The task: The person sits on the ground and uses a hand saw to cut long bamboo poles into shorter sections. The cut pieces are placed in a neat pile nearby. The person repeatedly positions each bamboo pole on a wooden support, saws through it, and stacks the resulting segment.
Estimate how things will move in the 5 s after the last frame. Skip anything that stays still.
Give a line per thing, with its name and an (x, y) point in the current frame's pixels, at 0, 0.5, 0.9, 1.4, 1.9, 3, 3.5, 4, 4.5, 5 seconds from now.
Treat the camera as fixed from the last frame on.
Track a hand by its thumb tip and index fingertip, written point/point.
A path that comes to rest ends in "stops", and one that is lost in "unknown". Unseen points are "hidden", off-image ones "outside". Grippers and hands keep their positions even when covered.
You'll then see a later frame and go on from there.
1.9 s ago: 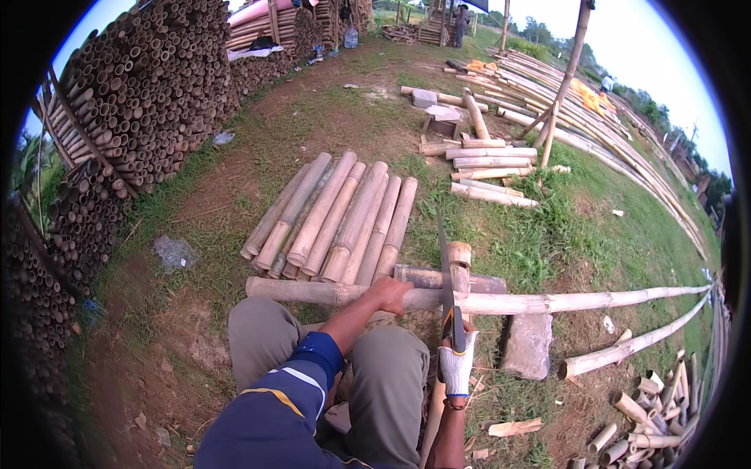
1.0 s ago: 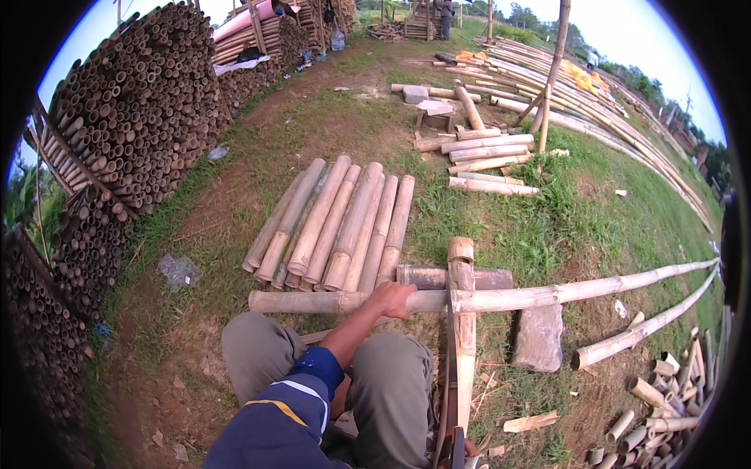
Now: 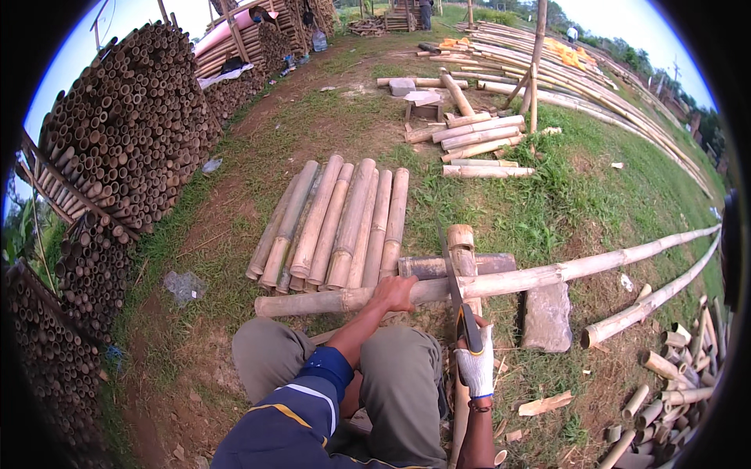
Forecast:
hand saw with black and orange handle: (460, 305) (463, 375) (452, 291) (460, 377) (449, 292) (458, 338) (453, 284) (457, 341) (453, 277) (464, 359)
right hand: (461, 344)/(470, 320) (459, 417)/(468, 396) (453, 343)/(464, 322) (456, 437)/(472, 411) (453, 349)/(462, 325) (457, 398)/(470, 369) (455, 331)/(465, 308) (456, 389)/(469, 369) (457, 317)/(467, 292) (458, 417)/(475, 393)

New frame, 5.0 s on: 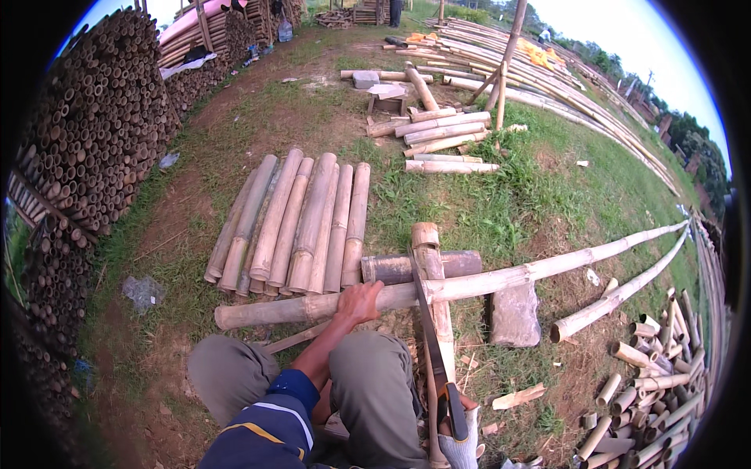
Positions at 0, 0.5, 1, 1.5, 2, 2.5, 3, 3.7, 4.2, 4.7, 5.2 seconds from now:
hand saw with black and orange handle: (437, 358) (430, 358) (419, 289) (425, 286) (424, 331) (432, 392) (421, 317) (428, 352) (424, 307) (421, 333) (434, 382)
right hand: (436, 416)/(451, 391) (429, 413)/(442, 391) (419, 341)/(428, 315) (425, 324)/(435, 301) (431, 387)/(442, 360) (436, 443)/(449, 419) (426, 370)/(435, 350) (435, 405)/(445, 388) (433, 356)/(442, 334) (433, 386)/(441, 367) (436, 432)/(448, 416)

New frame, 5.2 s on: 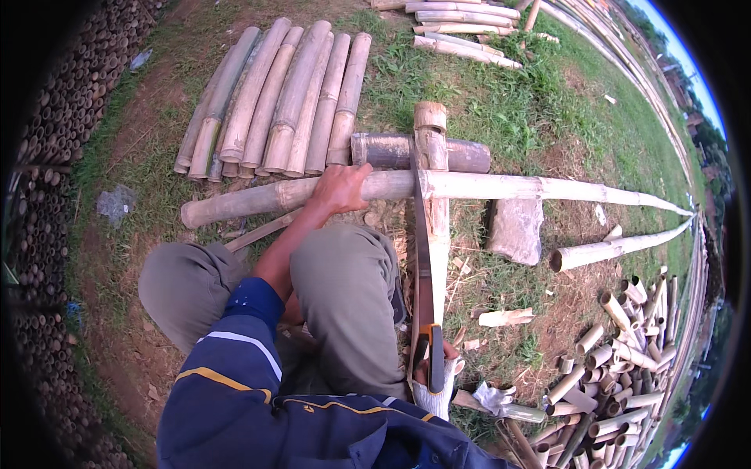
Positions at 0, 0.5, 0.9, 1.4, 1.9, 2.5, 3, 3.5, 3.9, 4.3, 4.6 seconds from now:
hand saw with black and orange handle: (425, 291) (418, 196) (422, 216) (429, 187) (427, 217) (439, 253) (440, 264) (429, 173) (424, 163) (444, 283) (420, 156)
short greyish bamboo section: (293, 193) (291, 189) (297, 192) (298, 187) (297, 189) (297, 188) (301, 185) (306, 180) (305, 182) (296, 186) (296, 183)
right hand: (421, 351)/(436, 333) (416, 270)/(431, 244) (425, 281)/(436, 259) (430, 236)/(449, 208) (436, 283)/(447, 261) (440, 286)/(450, 269) (436, 285)/(444, 266) (440, 227)/(447, 212) (443, 200)/(453, 184) (439, 328)/(452, 309) (430, 208)/(440, 190)

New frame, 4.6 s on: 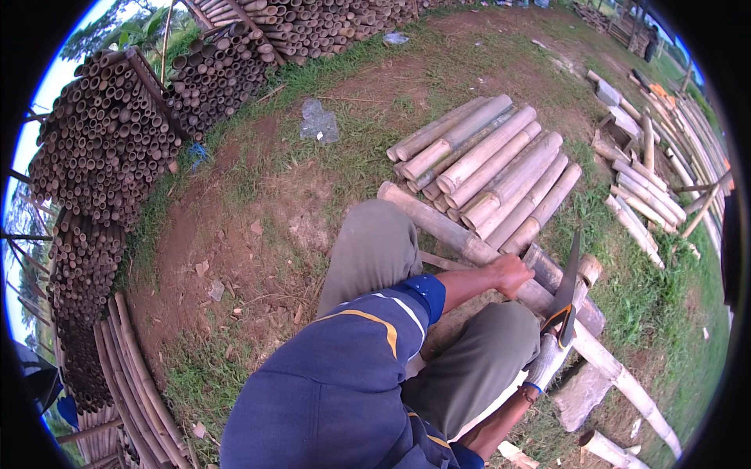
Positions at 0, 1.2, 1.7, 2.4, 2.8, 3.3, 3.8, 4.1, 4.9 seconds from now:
hand saw with black and orange handle: (564, 295) (517, 365) (491, 390) (488, 393) (558, 307) (508, 361) (484, 391) (527, 337) (529, 329)
right hand: (544, 336)/(559, 329) (483, 407)/(505, 396) (446, 434)/(474, 424) (440, 442)/(472, 431) (521, 338)/(543, 332) (464, 404)/(487, 393) (436, 432)/(467, 424) (488, 370)/(513, 362) (495, 359)/(520, 353)

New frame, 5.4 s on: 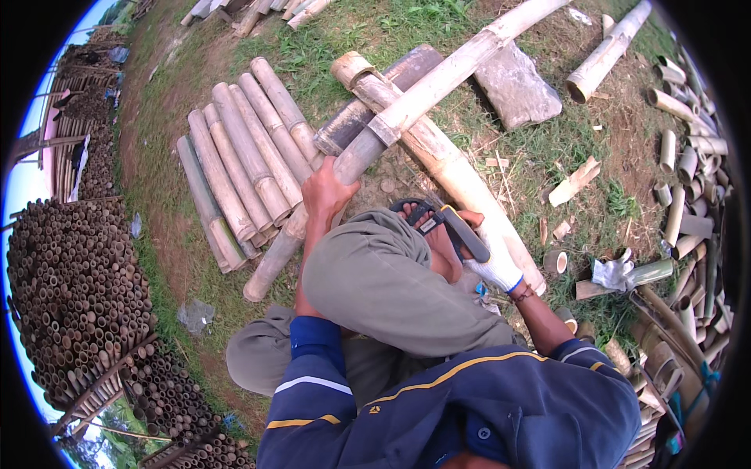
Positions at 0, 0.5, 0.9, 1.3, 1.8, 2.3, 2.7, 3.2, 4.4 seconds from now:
hand saw with black and orange handle: (427, 191) (462, 232) (382, 138) (458, 232) (416, 182) (385, 143) (447, 222) (446, 217) (385, 151)
short greyish bamboo section: (305, 218) (303, 214) (303, 212) (303, 216) (301, 212) (308, 209) (307, 210) (313, 207) (316, 206)
right hand: (464, 245)/(460, 214) (493, 296)/(492, 261) (415, 190)/(410, 158) (493, 295)/(491, 262) (449, 242)/(444, 208) (416, 199)/(411, 164) (480, 285)/(480, 247) (479, 285)/(478, 247) (415, 208)/(413, 175)

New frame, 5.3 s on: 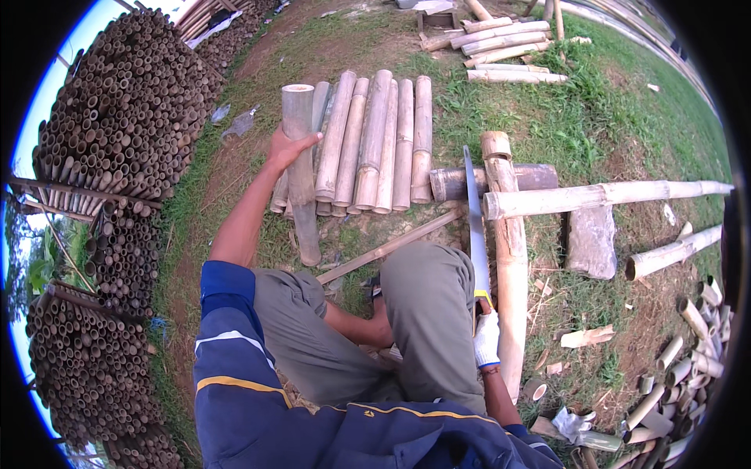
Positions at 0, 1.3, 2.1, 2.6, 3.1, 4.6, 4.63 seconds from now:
hand saw with black and orange handle: (479, 246) (485, 207) (485, 210) (483, 211) (482, 222) (479, 239) (482, 240)
short greyish bamboo section: (300, 176) (350, 189) (354, 180) (355, 133) (354, 135) (353, 137) (359, 138)
left hand: (321, 137)/(298, 124) (345, 178)/(319, 163) (358, 244)/(347, 236) (360, 181)/(339, 170) (356, 206)/(336, 192) (360, 203)/(333, 199) (361, 205)/(334, 200)
right hand: (463, 322)/(482, 298) (519, 354)/(519, 346) (518, 362)/(518, 353) (514, 359)/(514, 351) (492, 327)/(492, 319) (481, 321)/(485, 306) (481, 323)/(485, 308)

